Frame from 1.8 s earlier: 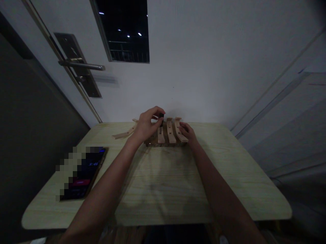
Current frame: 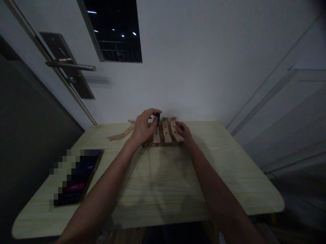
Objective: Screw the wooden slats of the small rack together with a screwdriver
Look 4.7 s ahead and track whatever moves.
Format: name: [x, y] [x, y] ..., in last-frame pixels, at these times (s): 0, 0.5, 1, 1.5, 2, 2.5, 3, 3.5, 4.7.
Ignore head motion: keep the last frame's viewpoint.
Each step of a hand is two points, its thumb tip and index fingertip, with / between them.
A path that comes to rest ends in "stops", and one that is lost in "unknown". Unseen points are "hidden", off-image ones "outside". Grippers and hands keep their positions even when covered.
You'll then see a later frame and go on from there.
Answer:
left hand: [156, 119]/[162, 113] [159, 120]/[162, 114] [162, 123]/[163, 115] [154, 120]/[163, 114] [159, 119]/[162, 115] [160, 119]/[162, 114] [153, 120]/[163, 115] [158, 121]/[162, 118] [155, 122]/[163, 114]

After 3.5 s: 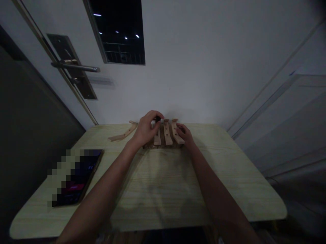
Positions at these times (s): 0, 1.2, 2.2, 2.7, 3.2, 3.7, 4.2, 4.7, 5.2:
left hand: [159, 123]/[163, 120] [156, 124]/[165, 116] [159, 122]/[165, 117] [159, 121]/[165, 117] [165, 123]/[164, 116] [160, 122]/[165, 116] [166, 124]/[164, 118] [158, 120]/[163, 116] [161, 123]/[164, 118]

